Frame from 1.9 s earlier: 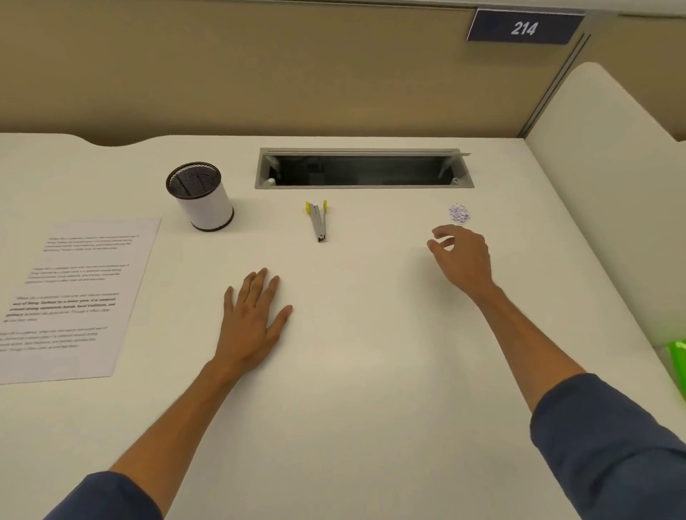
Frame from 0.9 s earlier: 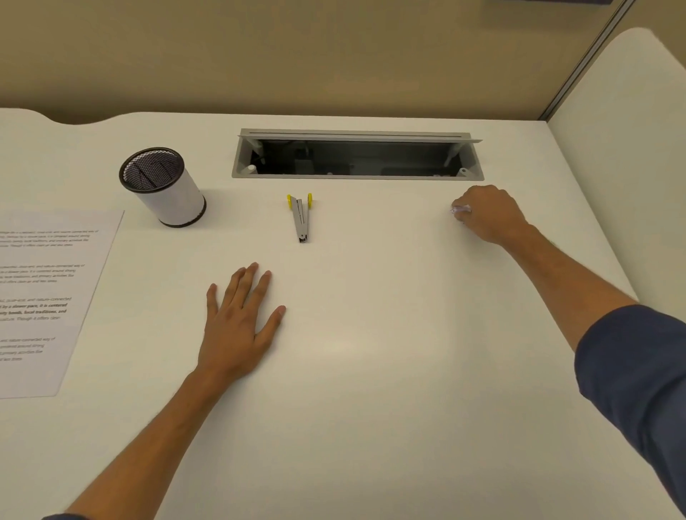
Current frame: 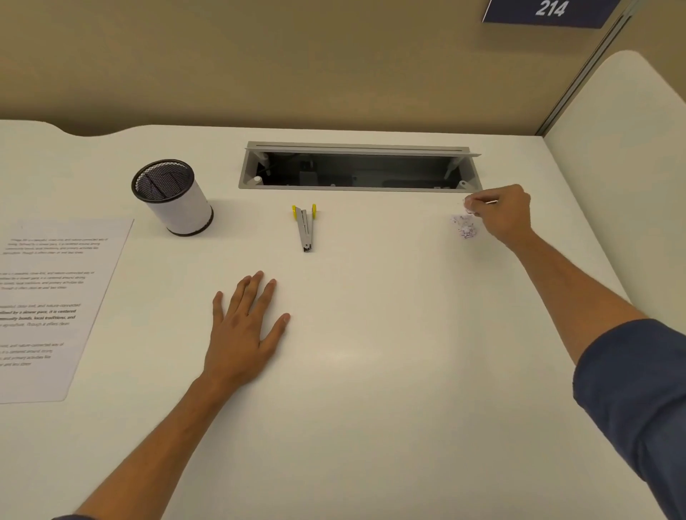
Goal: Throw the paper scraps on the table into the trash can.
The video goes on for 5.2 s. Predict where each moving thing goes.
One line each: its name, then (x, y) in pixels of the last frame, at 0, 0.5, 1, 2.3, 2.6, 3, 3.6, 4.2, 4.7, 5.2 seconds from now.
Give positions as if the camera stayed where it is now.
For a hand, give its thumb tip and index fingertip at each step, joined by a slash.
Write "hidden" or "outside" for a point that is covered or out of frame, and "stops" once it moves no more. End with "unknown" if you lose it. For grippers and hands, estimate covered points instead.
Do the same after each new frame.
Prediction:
small white paper scraps: (469, 203) (396, 176) (227, 167) (459, 227) (459, 227) (459, 227) (460, 216) (464, 219) stops
left hand: (281, 315)/(270, 282) (254, 315)/(248, 279) stops
right hand: (469, 200)/(470, 199) (388, 171)/(383, 167) (211, 162)/(213, 161) (165, 168)/(165, 171) (291, 164)/(286, 169) (467, 212)/(463, 216) (453, 212)/(461, 213) (463, 220)/(457, 209) (466, 230)/(464, 211) (458, 228)/(457, 218)

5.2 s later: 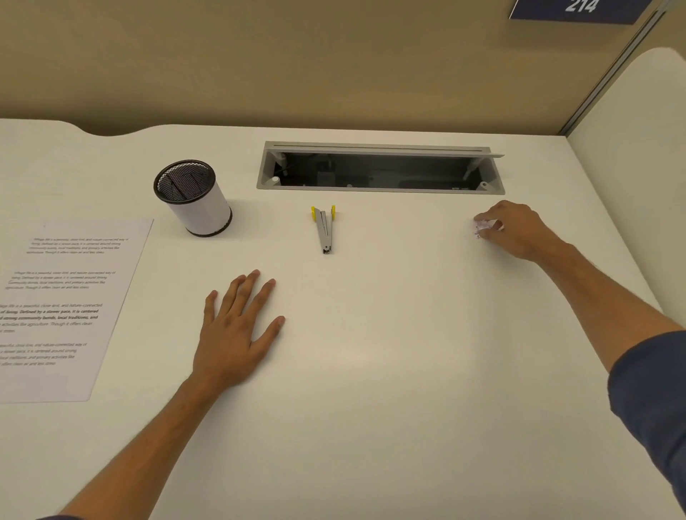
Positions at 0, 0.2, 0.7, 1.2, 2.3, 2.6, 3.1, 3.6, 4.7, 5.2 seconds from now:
small white paper scraps: (485, 226) (483, 228) (483, 229) (483, 192) (207, 175) (204, 179) (484, 231) stops
right hand: (481, 231)/(479, 220) (484, 225)/(479, 224) (491, 224)/(485, 227) (483, 194)/(481, 189) (197, 163)/(190, 176) (193, 166)/(182, 164) (192, 165)/(177, 161) (189, 177)/(175, 169) (446, 256)/(470, 224) (441, 255)/(503, 243)

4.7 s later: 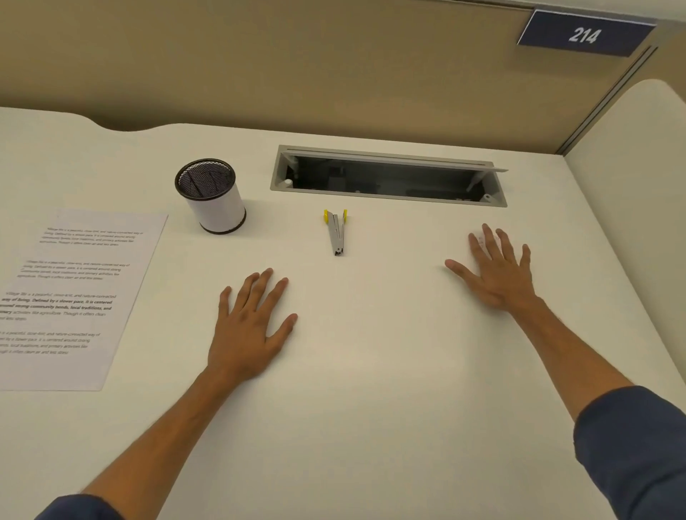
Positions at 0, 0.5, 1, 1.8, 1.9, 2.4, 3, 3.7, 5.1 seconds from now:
small white paper scraps: (488, 240) (488, 240) (488, 240) (485, 243) (492, 244) (488, 246) (479, 244) (502, 238) (223, 179)
right hand: (454, 262)/(475, 233) (449, 261)/(506, 253) (478, 238)/(495, 222) (496, 251)/(492, 232) (498, 253)/(504, 231) (488, 252)/(488, 244) (488, 243)/(484, 246) (506, 236)/(503, 236) (225, 168)/(214, 170)

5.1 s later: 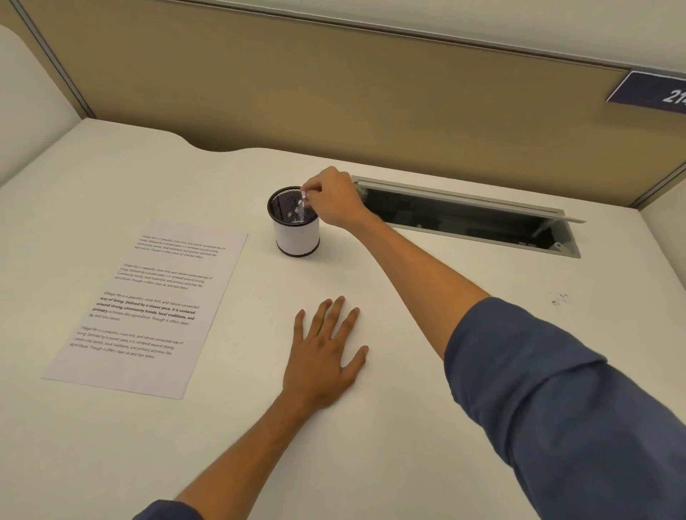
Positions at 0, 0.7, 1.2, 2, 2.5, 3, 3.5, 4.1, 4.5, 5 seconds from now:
small white paper scraps: (301, 204) (561, 298) (561, 298) (561, 298) (561, 298) (561, 298) (561, 298) (561, 298) (553, 294) (547, 293)
right hand: (315, 197)/(304, 198) (303, 196)/(304, 206) (314, 190)/(299, 179) (484, 318)/(497, 284) (548, 319)/(577, 295) (535, 306)/(558, 280) (533, 307)/(559, 285) (535, 303)/(571, 287) (550, 297)/(547, 286) (556, 294)/(549, 292)

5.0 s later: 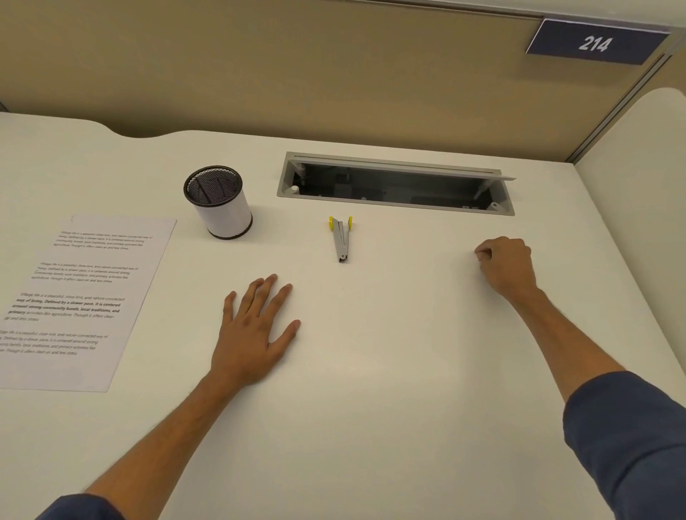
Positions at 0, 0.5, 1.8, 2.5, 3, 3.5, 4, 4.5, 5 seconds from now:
small white paper scraps: (480, 252) (485, 254) (246, 154) (220, 172) (478, 260) stops
right hand: (487, 252)/(482, 251) (494, 252)/(490, 248) (241, 157)/(240, 154) (227, 172)/(212, 169) (218, 171)/(209, 174) (218, 175)/(207, 164) (348, 217)/(347, 213) (503, 271)/(497, 259) (430, 281)/(439, 249)

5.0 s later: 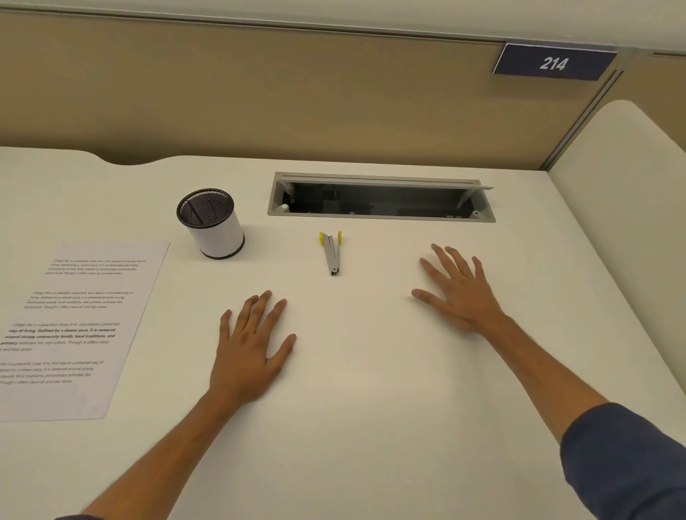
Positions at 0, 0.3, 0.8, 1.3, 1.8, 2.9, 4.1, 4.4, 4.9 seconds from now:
small white paper scraps: (464, 266) (464, 266) (464, 266) (464, 266) (463, 264) hidden hidden (371, 202) (214, 190)
right hand: (420, 289)/(427, 258) (437, 289)/(454, 257) (447, 287)/(483, 264) (455, 269)/(472, 251) (462, 260)/(459, 257) (470, 263)/(464, 260) (463, 245)/(468, 238) (372, 205)/(382, 198) (218, 193)/(216, 185)

